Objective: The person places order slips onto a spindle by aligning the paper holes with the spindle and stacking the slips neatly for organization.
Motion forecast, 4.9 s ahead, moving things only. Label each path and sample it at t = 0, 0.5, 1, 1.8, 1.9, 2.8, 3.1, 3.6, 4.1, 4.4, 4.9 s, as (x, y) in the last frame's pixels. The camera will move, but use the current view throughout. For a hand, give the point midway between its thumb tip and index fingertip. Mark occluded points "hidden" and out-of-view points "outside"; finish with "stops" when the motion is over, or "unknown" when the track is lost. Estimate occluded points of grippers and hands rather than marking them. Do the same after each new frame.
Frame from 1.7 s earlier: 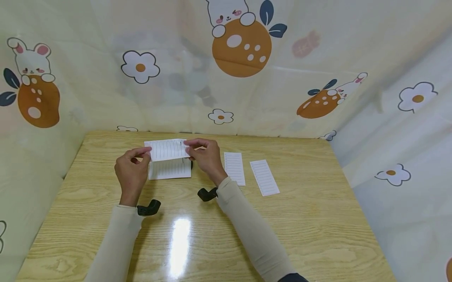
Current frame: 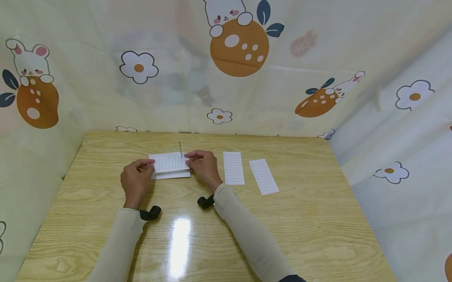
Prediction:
left hand: (162, 163) (163, 166) (164, 167) (163, 168) (163, 168) (187, 169) (202, 172) (222, 175) (233, 177) stops
right hand: (195, 159) (195, 163) (195, 162) (195, 162) (196, 162) (217, 153) (226, 152) (237, 153) (241, 153) stops

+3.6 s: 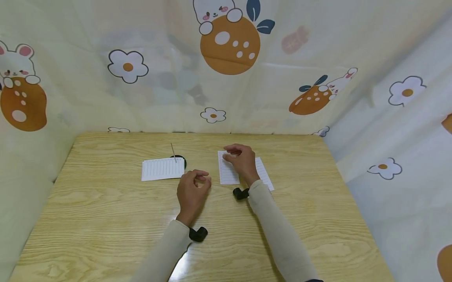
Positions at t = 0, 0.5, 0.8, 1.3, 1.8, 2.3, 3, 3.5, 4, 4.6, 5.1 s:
white lined order slip: (227, 168) (227, 168) (226, 168) (227, 168) (226, 169) (225, 170) (222, 168) (220, 165) (213, 160) (201, 162) (193, 165)
left hand: (217, 175) (228, 176) (231, 175) (230, 176) (230, 176) (229, 176) (228, 175) (223, 171) (216, 166) (203, 163) (196, 163)

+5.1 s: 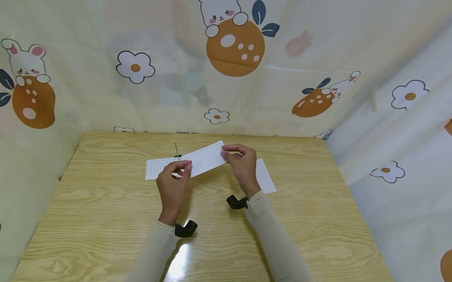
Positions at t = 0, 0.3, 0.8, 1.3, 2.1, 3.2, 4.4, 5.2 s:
white lined order slip: (203, 159) (200, 160) (188, 157) (177, 152) (165, 146) (160, 145) (164, 154) (166, 161)
left hand: (199, 163) (194, 162) (178, 157) (166, 153) (153, 146) (151, 146) (155, 154) (159, 160)
right hand: (229, 150) (226, 151) (215, 152) (205, 147) (193, 142) (188, 141) (190, 150) (192, 156)

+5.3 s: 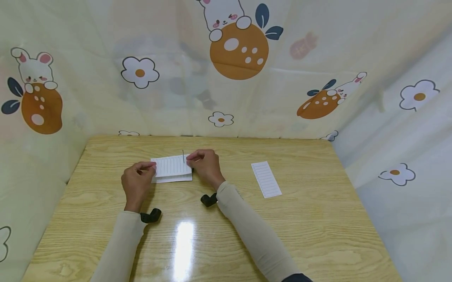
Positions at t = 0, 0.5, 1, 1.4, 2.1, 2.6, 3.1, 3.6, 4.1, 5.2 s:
left hand: (164, 164) (165, 167) (166, 168) (167, 169) (167, 170) (168, 167) (192, 171) (215, 176) (235, 180) (265, 185)
right hand: (196, 160) (196, 164) (197, 164) (197, 165) (198, 166) (203, 165) (217, 163) (232, 163) (245, 162) (263, 162)

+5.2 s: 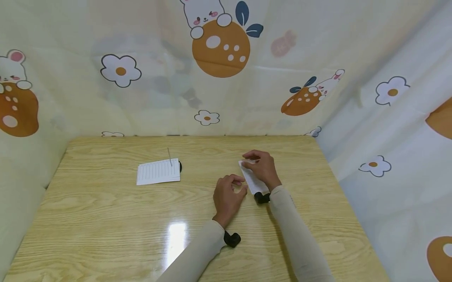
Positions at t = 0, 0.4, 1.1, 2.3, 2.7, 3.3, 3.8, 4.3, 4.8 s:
white lined order slip: (252, 178) (252, 176) (252, 175) (252, 176) (251, 175) (249, 171) (238, 166) (223, 162) (208, 159)
left hand: (252, 181) (258, 182) (258, 182) (254, 181) (254, 180) (249, 177) (238, 170) (222, 164) (205, 160)
right hand: (250, 159) (252, 160) (253, 161) (266, 161) (267, 161) (267, 158) (260, 156) (250, 156) (236, 154)

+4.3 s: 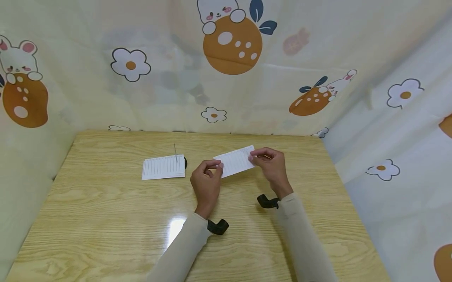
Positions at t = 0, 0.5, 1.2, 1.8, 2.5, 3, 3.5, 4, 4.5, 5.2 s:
white lined order slip: (235, 161) (220, 157) (196, 152) (177, 149) (162, 146) (159, 147) (158, 146) (158, 150) (161, 154) (163, 161)
left hand: (229, 162) (212, 157) (187, 153) (167, 148) (150, 143) (148, 144) (146, 143) (147, 147) (150, 151) (154, 157)
right hand: (257, 155) (242, 153) (220, 148) (204, 144) (190, 141) (187, 142) (185, 140) (185, 145) (187, 149) (188, 156)

